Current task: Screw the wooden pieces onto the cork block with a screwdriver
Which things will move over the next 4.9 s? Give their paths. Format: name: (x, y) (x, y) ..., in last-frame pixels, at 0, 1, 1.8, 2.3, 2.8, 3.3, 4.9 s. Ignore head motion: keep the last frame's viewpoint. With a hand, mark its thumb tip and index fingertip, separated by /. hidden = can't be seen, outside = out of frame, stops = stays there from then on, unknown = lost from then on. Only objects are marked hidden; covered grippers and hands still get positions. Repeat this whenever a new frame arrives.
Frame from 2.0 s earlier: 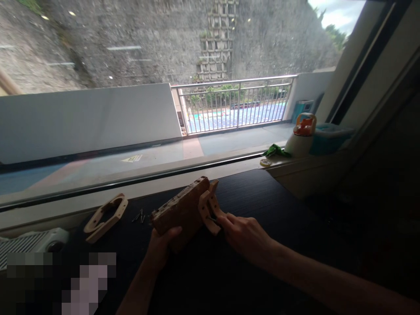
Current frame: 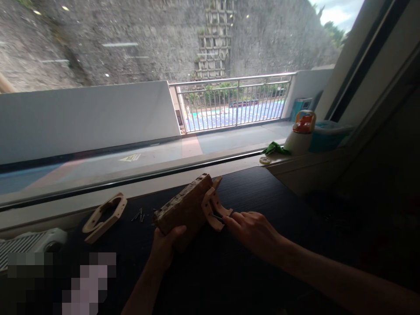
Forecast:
cork block with attached wooden legs: (188, 211) (180, 210) (178, 208) (180, 208) (178, 207) (197, 223) (196, 219)
black-handled screwdriver: (228, 216) (224, 220) (220, 214) (220, 213) (222, 208) (211, 206) (213, 208)
left hand: (187, 225)/(183, 212) (180, 225)/(175, 209) (177, 222)/(173, 210) (178, 220)/(174, 211) (177, 221)/(174, 211) (184, 217)/(169, 207) (208, 238)/(212, 217)
right hand: (234, 224)/(225, 224) (225, 222)/(220, 220) (222, 218)/(216, 214) (228, 218)/(218, 207) (221, 211)/(221, 212) (216, 212)/(214, 212) (219, 211)/(212, 213)

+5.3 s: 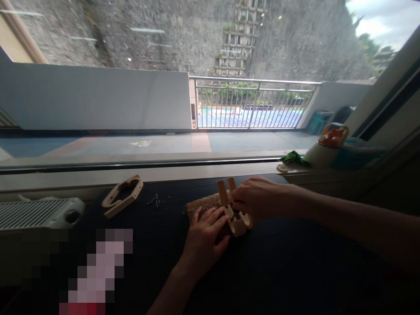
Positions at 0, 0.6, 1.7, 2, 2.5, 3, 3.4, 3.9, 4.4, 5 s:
cork block with attached wooden legs: (215, 214) (212, 206) (216, 207) (217, 207) (218, 210) (218, 207) (218, 207) (218, 208) stops
black-handled screwdriver: (244, 191) (249, 172) (232, 181) (232, 181) (233, 179) (227, 184) stops
small dark screw: hidden hidden hidden hidden hidden hidden hidden (166, 186) (214, 198) (217, 200)
left hand: (226, 236)/(231, 217) (173, 199)/(179, 196) (207, 224)/(191, 194) (208, 224)/(191, 194) (174, 198)/(173, 192) (155, 190)/(150, 187) (159, 192)/(154, 190) (169, 185)/(166, 186) (214, 197)/(217, 201) (217, 199)/(219, 204)

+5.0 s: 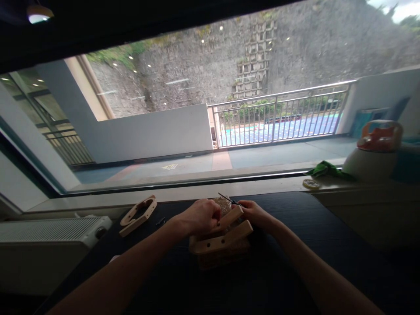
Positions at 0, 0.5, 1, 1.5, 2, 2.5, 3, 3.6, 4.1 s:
cork block with attached wooden legs: (222, 235) (222, 236) (222, 236) (221, 239) (215, 268) (213, 271) (212, 268) stops
black-handled screwdriver: (232, 202) (233, 202) (233, 202) (230, 207) (233, 225) (245, 234) (240, 239) (237, 236) (234, 237)
left hand: (217, 220)/(220, 227) (223, 222)/(222, 224) (221, 223)/(225, 227) (221, 226)/(225, 231) (214, 258)/(219, 259) (211, 257)/(216, 261) stops
right hand: (231, 207)/(234, 213) (231, 208)/(235, 214) (232, 206)/(235, 214) (228, 218)/(224, 211) (233, 236)/(230, 231) (252, 237)/(241, 231) (236, 252)/(237, 237) (233, 247)/(233, 240) (240, 240)/(235, 239)

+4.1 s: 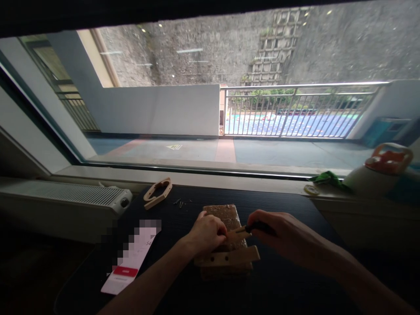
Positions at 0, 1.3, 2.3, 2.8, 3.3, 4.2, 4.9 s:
black-handled screwdriver: (251, 227) (222, 219) (222, 212) (225, 221) (220, 229) (222, 225) (223, 219)
right hand: (256, 231)/(250, 229) (225, 225)/(223, 227) (224, 223)/(223, 219) (231, 225)/(230, 230) (226, 229)/(227, 231) (224, 226)/(224, 226) (221, 226)/(229, 227)

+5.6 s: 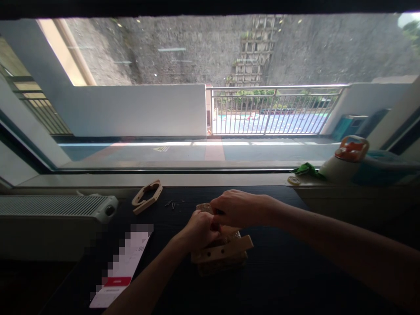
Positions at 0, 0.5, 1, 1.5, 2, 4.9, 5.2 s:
black-handled screwdriver: (217, 213) (216, 218) (217, 221) (218, 220) (218, 220) hidden (219, 222)
left hand: (220, 231)/(219, 237) (223, 230)/(221, 236) (223, 230)/(222, 233) (219, 229)/(219, 235) (223, 232)/(221, 238) (226, 230)/(227, 226) unknown
right hand: (214, 220)/(221, 222) (220, 216)/(220, 219) (223, 220)/(223, 223) (222, 220)/(224, 221) (221, 223)/(224, 222) (222, 227)/(221, 222) (227, 222)/(224, 222)

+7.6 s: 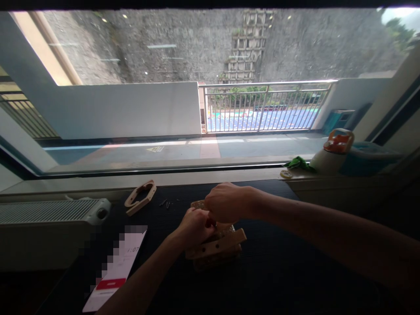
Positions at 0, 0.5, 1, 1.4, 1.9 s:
left hand: (214, 226)/(214, 229) (216, 226)/(219, 222) (213, 226)/(214, 230) (213, 225)/(215, 226) (214, 224)/(215, 226)

